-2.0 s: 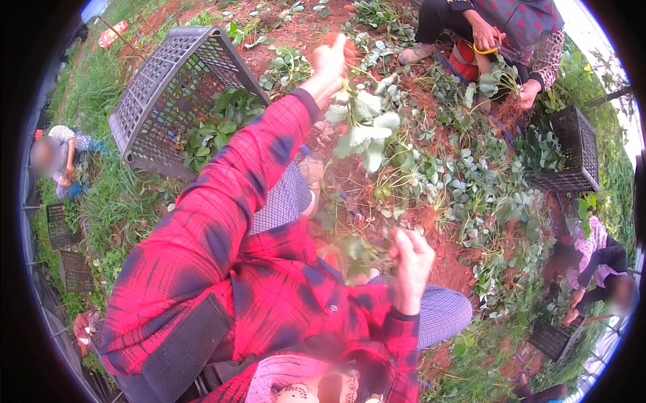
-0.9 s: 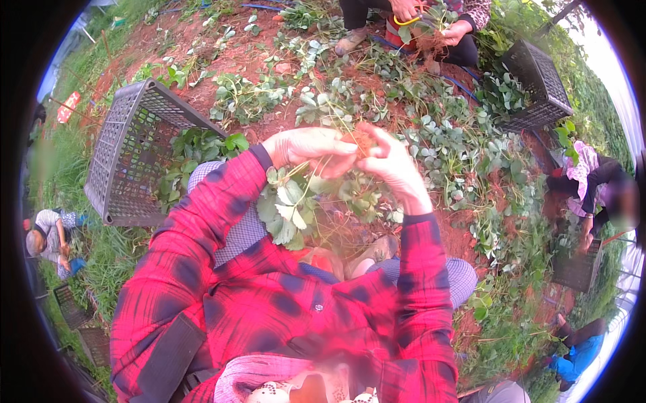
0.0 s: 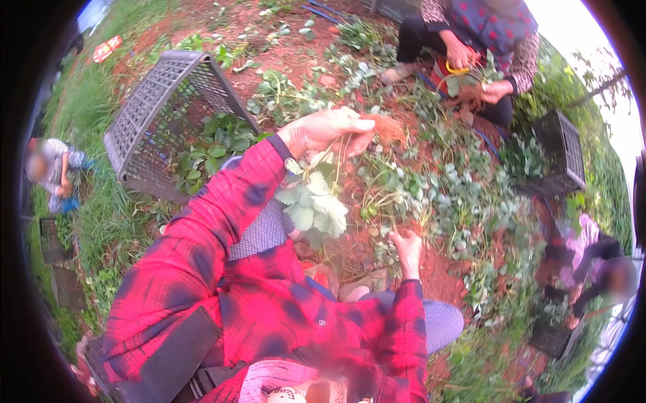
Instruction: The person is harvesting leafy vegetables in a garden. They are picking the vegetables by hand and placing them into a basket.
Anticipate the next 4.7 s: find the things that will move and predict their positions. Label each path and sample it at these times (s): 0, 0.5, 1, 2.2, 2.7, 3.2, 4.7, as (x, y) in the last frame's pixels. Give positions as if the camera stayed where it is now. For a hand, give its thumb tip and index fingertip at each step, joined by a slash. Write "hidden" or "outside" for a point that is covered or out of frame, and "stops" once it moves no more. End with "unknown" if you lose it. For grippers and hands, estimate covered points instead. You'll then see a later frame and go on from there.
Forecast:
leafy strawberry seedling with reddish roots: (325, 176) (315, 197) (271, 121) hidden hidden hidden hidden
small thin-stemmed seedling: hidden hidden hidden (387, 230) (379, 228) (362, 238) (379, 210)
left hand: (370, 126)/(357, 147) (374, 170)/(359, 180) (226, 80)/(234, 84) (255, 115)/(257, 105) (384, 233)/(393, 209) (377, 223)/(384, 226) (372, 184)/(378, 192)
right hand: (391, 235)/(400, 230) (381, 175)/(374, 170) (447, 206)/(444, 215) (417, 224)/(400, 224) (411, 218)/(391, 209) (393, 230)/(393, 222) (387, 215)/(388, 208)

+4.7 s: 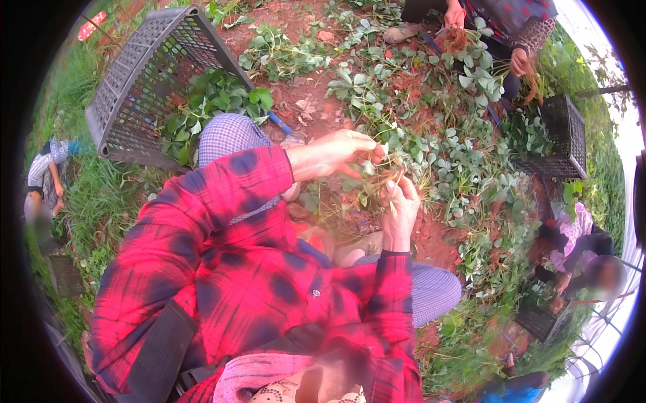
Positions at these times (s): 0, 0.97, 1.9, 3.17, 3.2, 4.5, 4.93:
small thin-stemmed seedling: (382, 173) (300, 38) hidden hidden hidden hidden hidden
leafy strawberry seedling with reddish roots: hidden (387, 166) (393, 160) (378, 176) (378, 176) (394, 160) (393, 154)
left hand: (375, 145)/(381, 154) (282, 30)/(287, 29) (354, 64)/(357, 69) (407, 151)/(412, 158) (406, 152)/(411, 160) (408, 146)/(405, 141) (404, 143)/(400, 133)
right hand: (390, 179)/(391, 171) (386, 205)/(386, 202) (399, 184)/(397, 178) (428, 189)/(432, 177) (422, 189)/(425, 177) (409, 178)/(413, 170) (401, 169)/(407, 163)

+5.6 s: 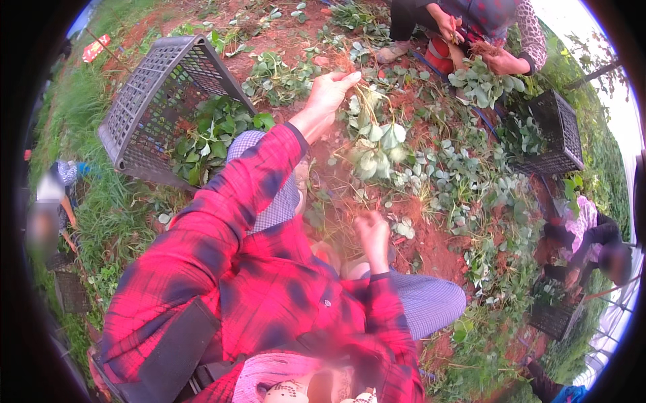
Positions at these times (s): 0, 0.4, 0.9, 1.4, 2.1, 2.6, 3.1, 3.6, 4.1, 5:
leafy strawberry seedling with reddish roots: (370, 123) (375, 112) (359, 105) (328, 78) (224, 125) (217, 135) (221, 133) hidden hidden hidden
thin runner stem with small leaves: hidden hidden (365, 185) (419, 217) (394, 198) (385, 197) (381, 206) (387, 195) (398, 203) (370, 200)
left hand: (361, 76)/(358, 80) (368, 76)/(360, 81) (340, 67)/(341, 73) (290, 34)/(305, 37) (197, 95)/(204, 91) (184, 102)/(184, 105) (229, 130)/(218, 119) (217, 143)/(212, 133) (351, 144)/(356, 136) (369, 192)/(365, 189)
right hand: (365, 215)/(368, 211) (363, 152)/(371, 142) (375, 204)/(367, 206) (423, 227)/(414, 225) (398, 205)/(394, 210) (390, 206)/(387, 211) (386, 217)/(381, 220) (391, 209)/(385, 211) (417, 192)/(408, 187) (377, 203)/(378, 197)

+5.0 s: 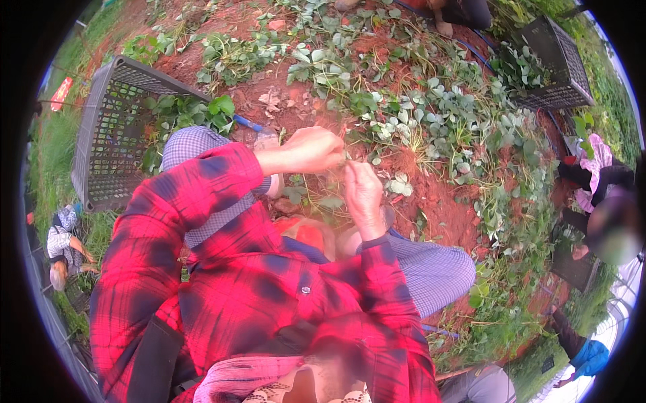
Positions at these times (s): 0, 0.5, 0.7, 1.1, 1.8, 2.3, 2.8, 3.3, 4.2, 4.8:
thin runner stem with small leaves: (341, 166) (333, 169) (341, 150) (318, 146) hidden hidden hidden hidden hidden hidden
long-stemmed seedling with bushy red roots: (422, 141) (422, 141) (422, 141) (414, 136) (449, 106) (415, 90) (371, 122) (327, 106) (289, 126) (288, 136)
left hand: (337, 158)/(333, 154) (337, 162)/(334, 156) (348, 130)/(345, 128) (349, 116)/(346, 123) (341, 78)/(345, 76) (333, 76)/(340, 72) (340, 80)/(346, 79) (346, 91)/(353, 86) (337, 89)/(342, 79) (338, 91)/(343, 83)
right hand: (350, 168)/(351, 161) (334, 171)/(328, 174) (326, 189)/(323, 193) (413, 164)/(414, 170) (461, 145)/(465, 146) (425, 115)/(427, 116) (391, 144)/(391, 150) (381, 125)/(381, 129) (377, 114)/(380, 107) (367, 110)/(366, 109)

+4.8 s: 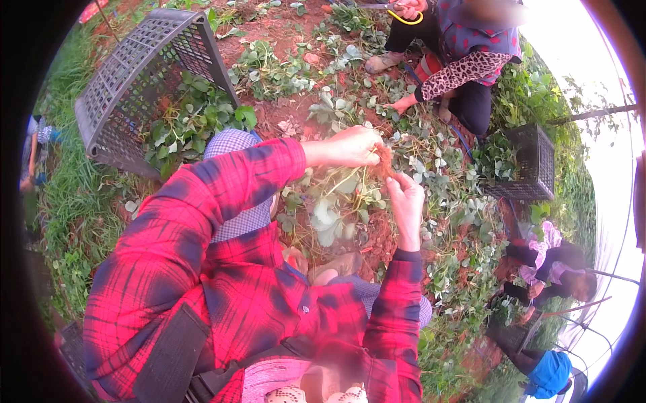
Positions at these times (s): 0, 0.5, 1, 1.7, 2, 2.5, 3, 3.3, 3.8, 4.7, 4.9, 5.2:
long-stemmed seedling with bushy red roots: (348, 183) (362, 164) (324, 189) (342, 171) (336, 149) (334, 184) (361, 175) (373, 169) (373, 199) (370, 172) (354, 181) (329, 183)
left hand: (378, 158)/(381, 152) (383, 138)/(384, 134) (366, 161)/(371, 156) (365, 140)/(378, 134) (356, 113)/(367, 103) (375, 156)/(382, 154) (381, 135)/(379, 141) (382, 139)/(383, 148) (303, 28)/(315, 36) (387, 162)/(380, 151) (377, 161)/(374, 157) (368, 153)/(375, 153)
right hand: (390, 179)/(388, 177) (402, 190)/(396, 191) (371, 168)/(370, 151) (387, 215)/(382, 217) (341, 236)/(347, 230) (390, 155)/(388, 143) (387, 212)/(386, 216) (401, 173)/(399, 166) (387, 198)/(385, 202) (371, 171)/(376, 164) (349, 185)/(363, 174) (388, 214)/(390, 206)

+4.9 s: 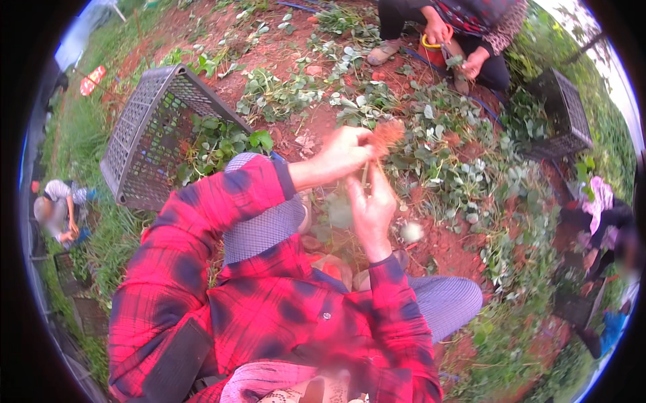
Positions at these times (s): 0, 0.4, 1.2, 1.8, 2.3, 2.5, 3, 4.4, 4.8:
long-stemmed seedling with bushy red roots: (363, 176) (332, 184) (314, 131) (298, 119) (314, 128) (301, 111) (363, 179) (320, 113) (284, 135)
thin bare stalk: hidden hidden hidden hidden (342, 139) (353, 156) (423, 172) hidden hidden
left hand: (380, 150)/(379, 146) (362, 144)/(373, 141) (314, 74)/(320, 77) (287, 68)/(305, 68) (314, 78)/(327, 80) (278, 64)/(291, 65) (390, 174)/(396, 153) (335, 79)/(336, 74) (262, 110)/(267, 112)
right hand: (359, 181)/(371, 166) (413, 203)/(414, 194) (413, 200)/(409, 198) (402, 207)/(408, 198) (352, 159)/(350, 159) (367, 185)/(363, 187) (416, 188)/(413, 183) (432, 189)/(424, 188) (411, 214)/(404, 214)

